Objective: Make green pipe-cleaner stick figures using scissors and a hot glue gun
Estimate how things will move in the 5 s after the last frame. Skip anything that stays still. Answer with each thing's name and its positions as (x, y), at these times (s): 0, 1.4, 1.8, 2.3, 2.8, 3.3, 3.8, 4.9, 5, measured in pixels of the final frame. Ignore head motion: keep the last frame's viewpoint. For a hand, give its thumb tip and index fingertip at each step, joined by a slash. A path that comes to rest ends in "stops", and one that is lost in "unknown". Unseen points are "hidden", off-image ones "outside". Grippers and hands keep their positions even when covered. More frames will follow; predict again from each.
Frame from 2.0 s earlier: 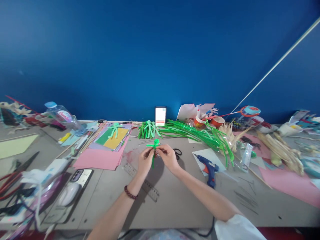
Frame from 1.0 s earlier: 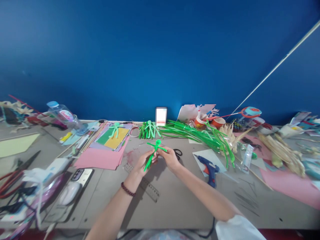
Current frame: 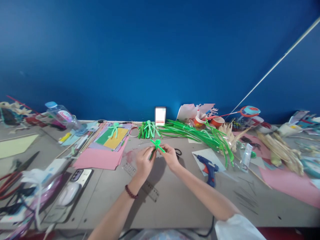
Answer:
left hand: (155, 152)/(156, 148) (155, 152)/(157, 152) (155, 150)/(157, 150) (157, 150)/(156, 148) (155, 148)/(154, 148) (156, 149)/(157, 151) (150, 144)/(153, 148) (157, 152)/(156, 152) (156, 152)/(156, 151)

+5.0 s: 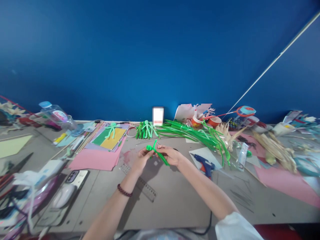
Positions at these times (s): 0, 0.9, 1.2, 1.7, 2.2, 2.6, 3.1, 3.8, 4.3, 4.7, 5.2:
green pipe cleaner: hidden hidden hidden hidden hidden hidden hidden hidden hidden (162, 117) (166, 106)
right hand: (156, 150)/(159, 148) (156, 151)/(155, 150) (156, 151)/(155, 149) (156, 149)/(158, 146) (156, 154)/(155, 148) (156, 154)/(156, 148) (163, 151)/(163, 150) (172, 124)/(171, 125) (173, 124)/(172, 126) (168, 118)/(165, 118) (170, 110)/(167, 110)

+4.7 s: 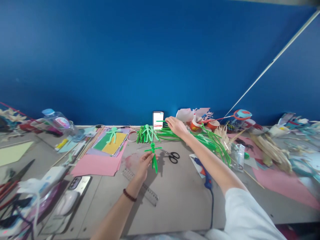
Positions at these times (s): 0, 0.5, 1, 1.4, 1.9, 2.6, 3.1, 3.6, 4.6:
green pipe-cleaner stick figure: (154, 155) (153, 154) (155, 154) (154, 154) (152, 154) (151, 155) (152, 162) (151, 161) (150, 155)
green pipe cleaner: (162, 121) (167, 113) (167, 153) (173, 154) (182, 159) (184, 161) (166, 162) (184, 150) (183, 163)
left hand: (155, 154)/(154, 153) (154, 154)/(153, 152) (154, 155)/(152, 152) (153, 154)/(152, 152) (151, 152)/(151, 152) (151, 153)/(150, 155) (159, 164)/(159, 164) (159, 162)/(159, 161) (152, 153)/(150, 154)
right hand: (168, 122)/(165, 122) (171, 116)/(168, 116) (160, 152)/(159, 153) (160, 151)/(159, 153) (160, 153)/(158, 154) (157, 152)/(157, 155) (160, 154)/(161, 155) (159, 156)/(160, 159) (159, 154)/(157, 156)

